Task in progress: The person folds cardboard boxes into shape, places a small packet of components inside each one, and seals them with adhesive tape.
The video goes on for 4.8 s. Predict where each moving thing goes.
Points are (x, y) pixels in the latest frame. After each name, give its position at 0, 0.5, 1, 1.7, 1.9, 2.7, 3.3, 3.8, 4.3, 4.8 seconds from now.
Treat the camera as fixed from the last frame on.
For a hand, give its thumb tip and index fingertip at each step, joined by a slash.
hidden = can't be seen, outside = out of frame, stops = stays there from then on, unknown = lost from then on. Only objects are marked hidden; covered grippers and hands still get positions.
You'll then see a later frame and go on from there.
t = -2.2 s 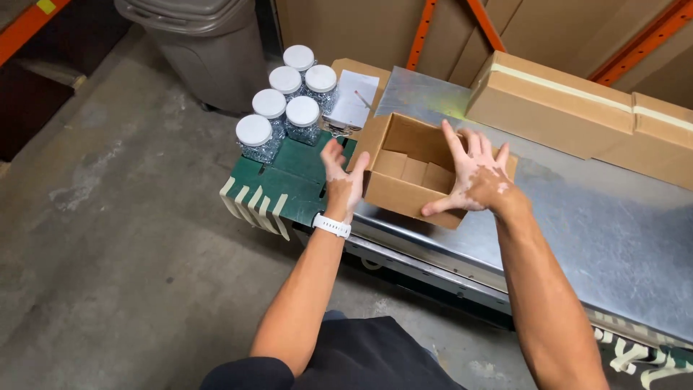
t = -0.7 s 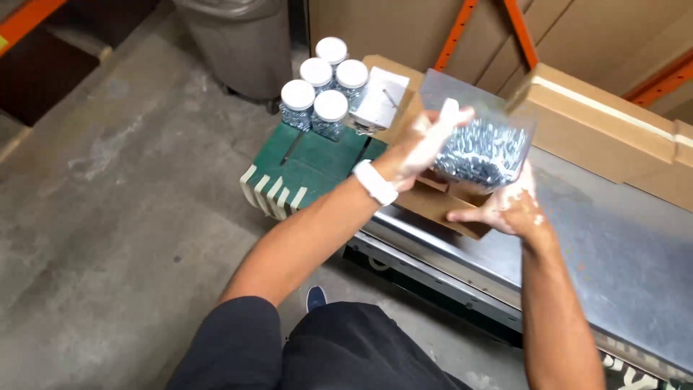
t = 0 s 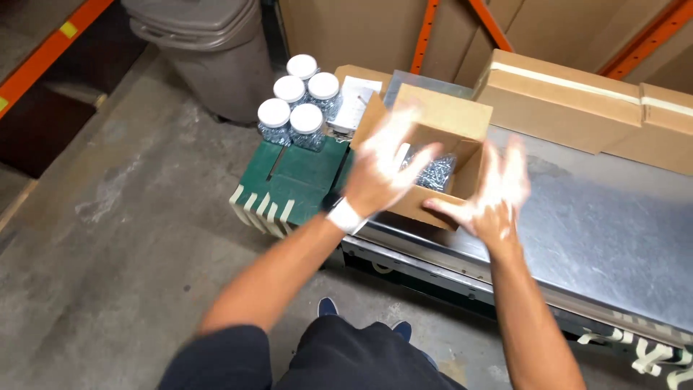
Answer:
small cardboard box: (424, 160) (422, 166) (427, 162) (418, 167) (410, 164) (432, 161) (425, 169) stops
strip of masking tape: (285, 216) (285, 216) (285, 216) (281, 217) (285, 219) (376, 158) (412, 134) (418, 145) (417, 149) (420, 150)
left hand: (433, 154)/(419, 124) (385, 192)/(389, 168) (398, 161)/(366, 116) (273, 223)/(281, 221) (286, 223)/(282, 222) (382, 172)/(381, 162) (398, 118)/(393, 117) (394, 126)/(386, 136) (389, 138)/(375, 141) (384, 135)/(371, 141)
right hand: (421, 213)/(475, 144) (418, 231)/(444, 186) (440, 165)/(521, 105) (380, 185)/(400, 146) (372, 181)/(407, 162) (405, 147)/(413, 165) (446, 146)/(443, 157) (459, 164)/(461, 175) stops

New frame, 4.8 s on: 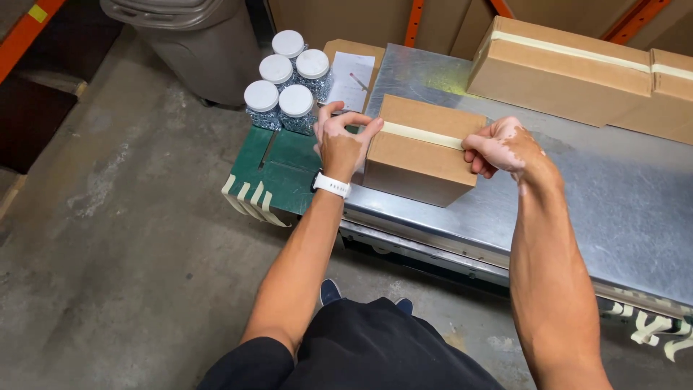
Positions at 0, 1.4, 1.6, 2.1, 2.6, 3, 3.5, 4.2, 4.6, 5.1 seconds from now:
small cardboard box: (424, 149) (420, 148) (427, 145) (431, 147) (440, 153) (519, 160) outside outside stops
strip of masking tape: (420, 135) (426, 135) (427, 134) (432, 135) (440, 145) (518, 154) outside outside stops
left hand: (380, 120)/(367, 126) (388, 116)/(367, 129) (390, 117)/(368, 131) (391, 128)/(383, 148) (403, 146)/(392, 137) (511, 170)/(479, 146) outside outside outside outside
right hand: (464, 148)/(467, 160) (473, 155)/(468, 184) (416, 155)/(426, 136) (474, 166)/(476, 143) (488, 165)/(487, 150) (586, 179)/(585, 157) outside outside outside outside

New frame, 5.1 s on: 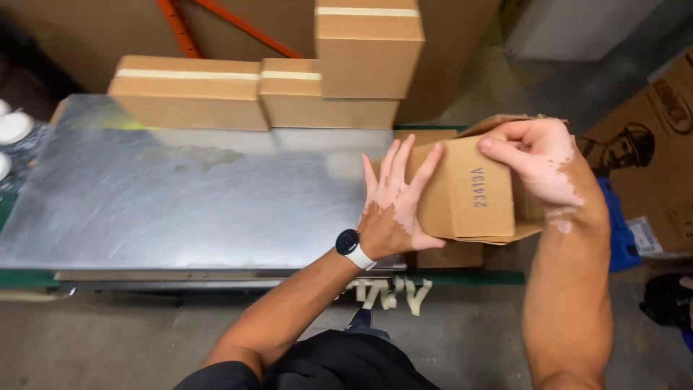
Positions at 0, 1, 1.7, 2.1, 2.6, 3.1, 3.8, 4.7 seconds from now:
small cardboard box: (471, 184) (109, 168) (38, 206) (6, 217) outside outside (9, 211) (15, 210)
strip of masking tape: outside outside outside outside outside (12, 286) outside outside
left hand: (452, 247)/(434, 148) (85, 212)/(21, 141) outside/(2, 200) outside outside (2, 294)/(10, 297) outside outside
right hand: (482, 141)/(481, 153) (148, 154)/(146, 125) (17, 221)/(57, 191) (23, 206)/(20, 190) outside outside outside (28, 191)/(43, 200)

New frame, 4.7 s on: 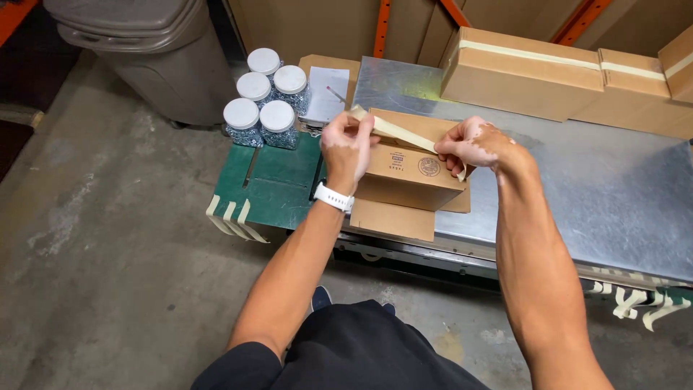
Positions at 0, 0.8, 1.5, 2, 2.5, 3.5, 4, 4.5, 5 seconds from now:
small cardboard box: (409, 168) (410, 162) (412, 162) (413, 168) (419, 157) (417, 138) (399, 146) (394, 162) (389, 163)
strip of masking tape: (401, 134) (402, 143) (427, 145) (423, 151) (421, 148) (417, 147) hidden hidden hidden
left hand: (369, 116)/(366, 122) (364, 135)/(355, 127) (381, 129)/(367, 139) (383, 133)/(368, 140) (383, 131)/(368, 134) (382, 125)/(373, 79) (333, 143)/(337, 152) (337, 146)/(305, 136) (332, 155)/(338, 136)
right hand: (438, 153)/(442, 163) (440, 153)/(443, 163) (481, 154)/(482, 169) (451, 182)/(448, 191) (386, 173)/(398, 142) (458, 150)/(472, 121) (416, 211)/(424, 221) (407, 217)/(415, 117) (407, 209)/(415, 123)

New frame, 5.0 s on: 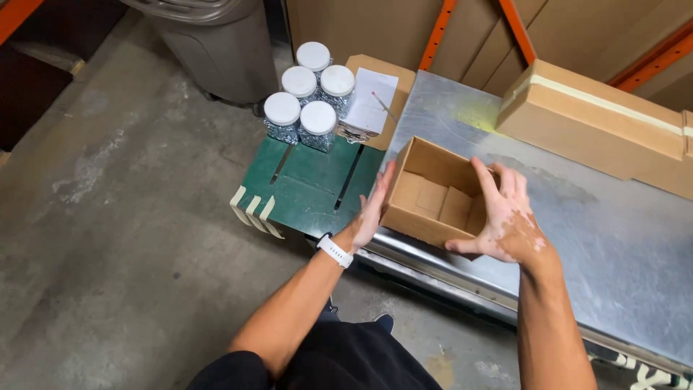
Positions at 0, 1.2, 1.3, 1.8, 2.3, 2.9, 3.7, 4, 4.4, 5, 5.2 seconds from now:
small cardboard box: (439, 197) (429, 192) (431, 208) (440, 200) (469, 206) (459, 185) (416, 197) (412, 196) (421, 194) (456, 197) (456, 197)
white-lidded jar of screws: (317, 126) (398, 66) (446, 144) (458, 199) (499, 221) (499, 221) hidden hidden hidden hidden hidden
strip of masking tape: (265, 213) (265, 213) (265, 213) (265, 213) (265, 213) (265, 213) (260, 211) (267, 206) (285, 213) (430, 186) (439, 172)
left hand: (379, 178)/(387, 156) (398, 107)/outside (429, 171)/(423, 84) (426, 213)/(443, 163) (408, 283)/(401, 176) (426, 189)/(409, 137) (265, 214)/(265, 212) (262, 211)/(263, 208) (290, 217)/(290, 220) (431, 147)/(428, 140) (417, 138)/(414, 136)
right hand: (449, 251)/(475, 159) (445, 252)/(477, 158) (444, 250)/(504, 152) (445, 248)/(505, 151) (452, 246)/(557, 216) (467, 199)/(553, 141) (400, 221)/(431, 170) (405, 213)/(432, 169) (407, 210)/(434, 167) (428, 200)/(433, 196) (459, 199)/(458, 192)

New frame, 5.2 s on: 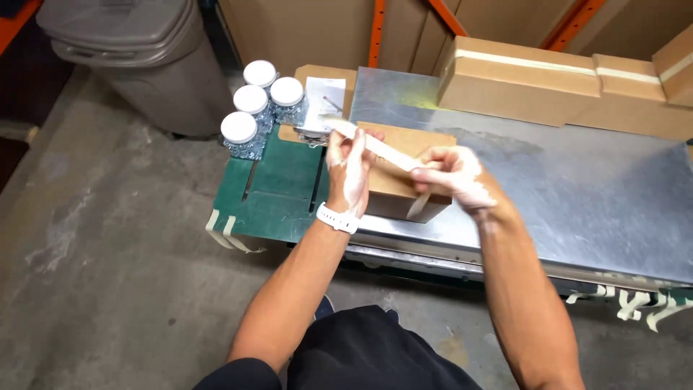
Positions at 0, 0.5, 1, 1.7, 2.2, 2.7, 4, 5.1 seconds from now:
small cardboard box: (401, 173) (401, 173) (402, 167) (402, 168) (402, 168) (401, 164) (393, 152) outside
strip of masking tape: (388, 153) (388, 148) (391, 152) (403, 154) (408, 159) (393, 155) (392, 144) outside
left hand: (365, 129)/(362, 128) (343, 131)/(345, 134) (349, 142)/(346, 149) (373, 135)/(354, 151) (370, 139)/(347, 156) (367, 139)/(356, 164) (362, 167)/(350, 160) (637, 14)/(597, 21)
right hand: (412, 174)/(411, 169) (440, 158)/(451, 170) (442, 161)/(451, 171) (444, 163)/(450, 171) (448, 165)/(451, 182) (409, 170)/(418, 148) (422, 207)/(464, 175) outside

